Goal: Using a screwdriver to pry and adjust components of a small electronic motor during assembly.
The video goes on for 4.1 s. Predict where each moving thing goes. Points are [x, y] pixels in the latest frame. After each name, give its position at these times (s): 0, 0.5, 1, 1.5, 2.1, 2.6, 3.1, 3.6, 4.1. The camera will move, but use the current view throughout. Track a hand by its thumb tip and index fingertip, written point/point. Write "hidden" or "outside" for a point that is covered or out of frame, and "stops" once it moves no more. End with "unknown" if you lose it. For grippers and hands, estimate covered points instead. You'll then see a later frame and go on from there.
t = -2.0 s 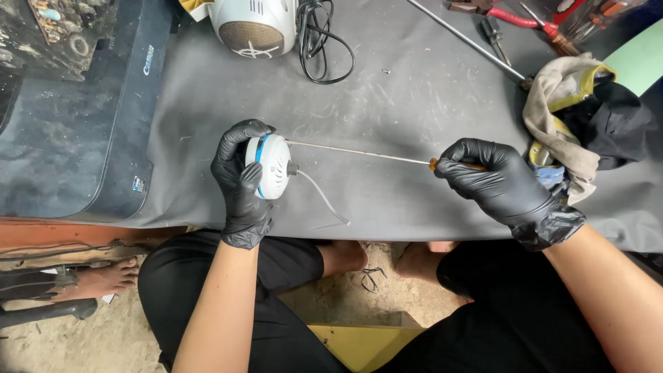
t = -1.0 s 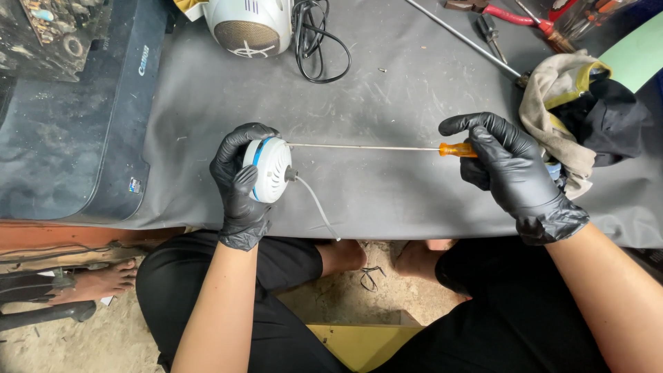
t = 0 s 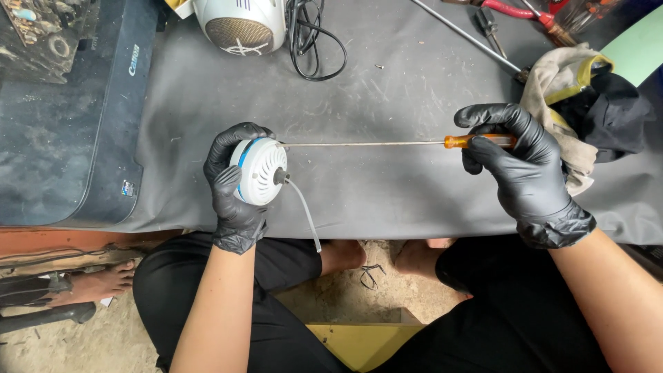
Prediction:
round white motor with blue band and grey cable: [260, 171] [250, 169] [253, 172] [261, 174] [258, 171] [261, 171] [261, 169] [248, 164] [258, 173]
long screwdriver with orange handle: [400, 143] [421, 108] [420, 130] [419, 145] [418, 149] [413, 154] [401, 157] [380, 152] [384, 164]
left hand: [240, 174]/[254, 140] [214, 159]/[244, 130] [211, 161]/[246, 135] [222, 161]/[258, 137] [218, 160]/[251, 135] [223, 163]/[254, 135] [247, 169]/[257, 139] [235, 162]/[245, 136] [250, 168]/[259, 143]
right hand: [468, 139]/[469, 119] [510, 112]/[509, 103] [511, 129]/[513, 119] [498, 138]/[502, 130] [506, 141]/[510, 135] [495, 150]/[497, 147] [467, 158]/[459, 151] [439, 166]/[430, 149] [438, 172]/[427, 175]

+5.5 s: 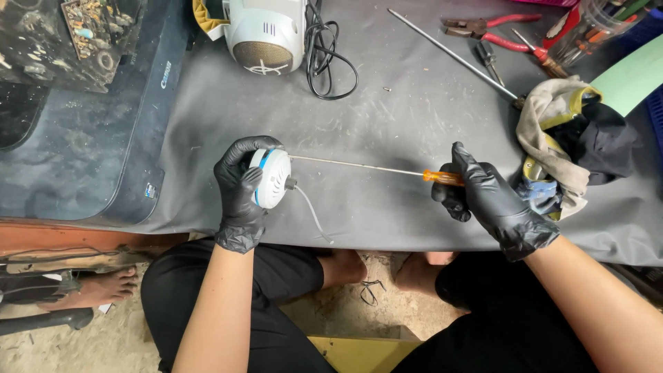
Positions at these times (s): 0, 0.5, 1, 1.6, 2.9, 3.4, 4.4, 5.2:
left hand: [282, 174]/[277, 151] [290, 172]/[278, 148] [283, 163]/[281, 161] [281, 164]/[282, 159] [278, 165]/[281, 154] [273, 166]/[278, 153] [266, 170]/[275, 152] [259, 174]/[270, 151]
right hand: [455, 146]/[440, 185] [452, 156]/[450, 174] [444, 144]/[450, 179] [438, 152]/[445, 183] [446, 158]/[425, 155] [451, 160]/[437, 155] [462, 161]/[451, 151] [461, 158]/[436, 152]

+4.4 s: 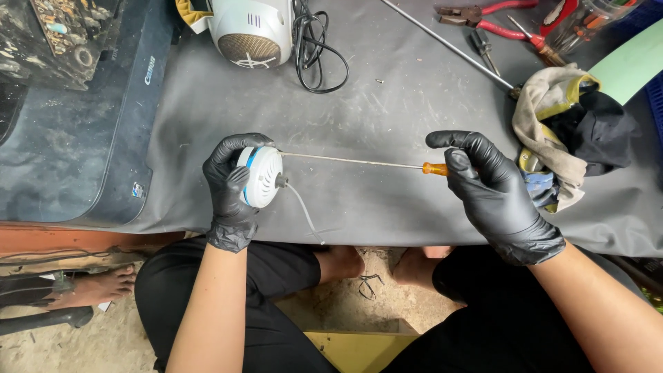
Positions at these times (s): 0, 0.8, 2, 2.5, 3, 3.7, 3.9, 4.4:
round white motor with blue band and grey cable: [261, 176] [257, 176] [256, 176] [257, 176] [257, 175] [252, 174] [264, 184] [297, 192]
long screwdriver with orange handle: [384, 164] [381, 162] [381, 157] [381, 156] [380, 154] [415, 121] [387, 128] [357, 130]
left hand: [252, 168]/[262, 149] [245, 172]/[257, 148] [244, 173]/[258, 149] [241, 172]/[258, 149] [242, 172]/[256, 149] [229, 164]/[248, 143] [230, 168]/[263, 146] [317, 201]/[306, 161]
right hand: [454, 154]/[443, 145] [452, 152]/[427, 146] [445, 154]/[443, 133] [447, 157]/[448, 137] [434, 165]/[439, 133] [484, 118]/[469, 122] [431, 131]/[427, 121] [392, 165]/[392, 128]

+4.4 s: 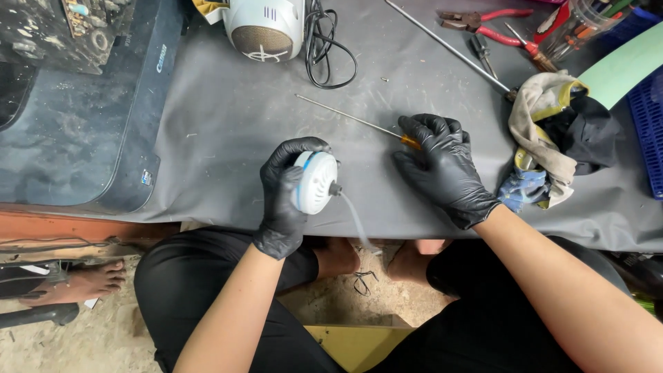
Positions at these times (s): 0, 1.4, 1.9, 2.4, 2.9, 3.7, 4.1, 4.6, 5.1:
round white motor with blue band and grey cable: [315, 181] [366, 182] [369, 186] [380, 186] [379, 192] [384, 186] [377, 192] [372, 189] [373, 186]
left hand: [335, 190]/[323, 151] [373, 196]/[364, 147] [374, 213]/[366, 152] [368, 204]/[367, 148] [377, 214]/[369, 156] [398, 213]/[372, 150] [389, 226]/[374, 166] [378, 209]/[373, 150] [354, 183]/[374, 140]
right hand: [400, 160]/[401, 124] [362, 212]/[374, 150] [364, 220]/[376, 150] [374, 227]/[387, 150] [378, 215]/[382, 152] [385, 163]/[367, 171] [381, 240]/[387, 159] [376, 217]/[385, 155] [367, 222]/[387, 151]

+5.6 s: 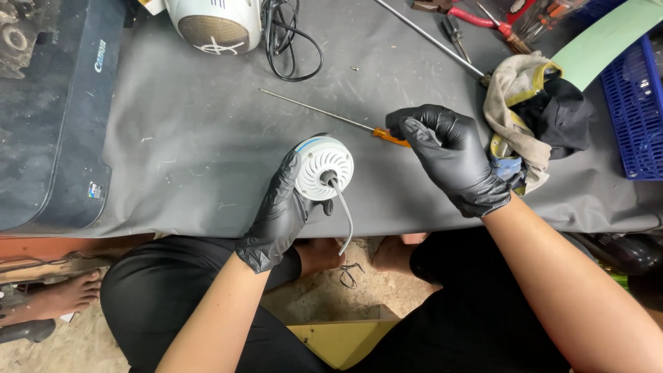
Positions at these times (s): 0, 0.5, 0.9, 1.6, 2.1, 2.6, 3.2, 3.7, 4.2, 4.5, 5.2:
round white motor with blue band and grey cable: [323, 168] [314, 169] [312, 169] [317, 164] [315, 168] [312, 169] [289, 150] [283, 145] [282, 144] [281, 143] [245, 132]
long screwdriver with orange handle: [340, 117] [339, 117] [341, 114] [340, 114] [340, 113] [341, 115] [445, 79] [412, 115] [410, 116] [409, 117] [378, 134]
left hand: [305, 162]/[327, 144] [294, 163]/[302, 143] [290, 163]/[302, 143] [299, 159]/[319, 141] [286, 161]/[305, 140] [285, 158]/[306, 139] [269, 154]/[285, 114] [267, 152]/[273, 110] [271, 153]/[272, 109] [270, 152]/[269, 108] [261, 145]/[227, 105]
right hand: [399, 120]/[394, 135] [391, 128]/[388, 123] [386, 135]/[384, 109] [386, 134]/[380, 116] [385, 132]/[379, 116] [386, 134]/[381, 120] [530, 55]/[525, 63] [488, 86]/[478, 90] [485, 86]/[480, 96] [485, 89]/[476, 96] [434, 135]/[417, 130]

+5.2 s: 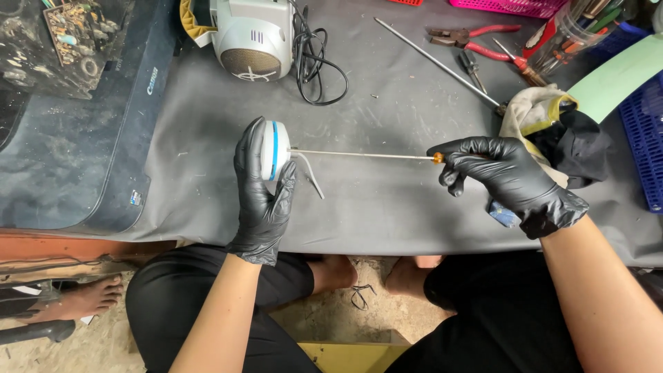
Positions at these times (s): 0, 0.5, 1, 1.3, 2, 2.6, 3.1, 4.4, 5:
round white motor with blue band and grey cable: [273, 150] [270, 151] [267, 152] [270, 155] [269, 156] [270, 155] [285, 161] [269, 156] [268, 155]
long screwdriver with orange handle: [396, 156] [385, 164] [375, 165] [379, 169] [380, 166] [380, 151] [408, 140] [388, 164] [379, 171]
left hand: [287, 163]/[260, 126] [288, 161]/[264, 124] [288, 162]/[261, 125] [291, 163]/[268, 128] [290, 161]/[267, 127] [291, 161]/[269, 127] [294, 162]/[285, 131] [283, 160]/[269, 129] [281, 156]/[263, 122]
right hand: [449, 159]/[433, 154] [433, 169]/[425, 167] [422, 171]/[407, 161] [420, 183]/[411, 184] [434, 153]/[409, 148] [435, 159]/[437, 128] [478, 131]/[478, 135] [435, 171]/[434, 151] [408, 180]/[407, 174]

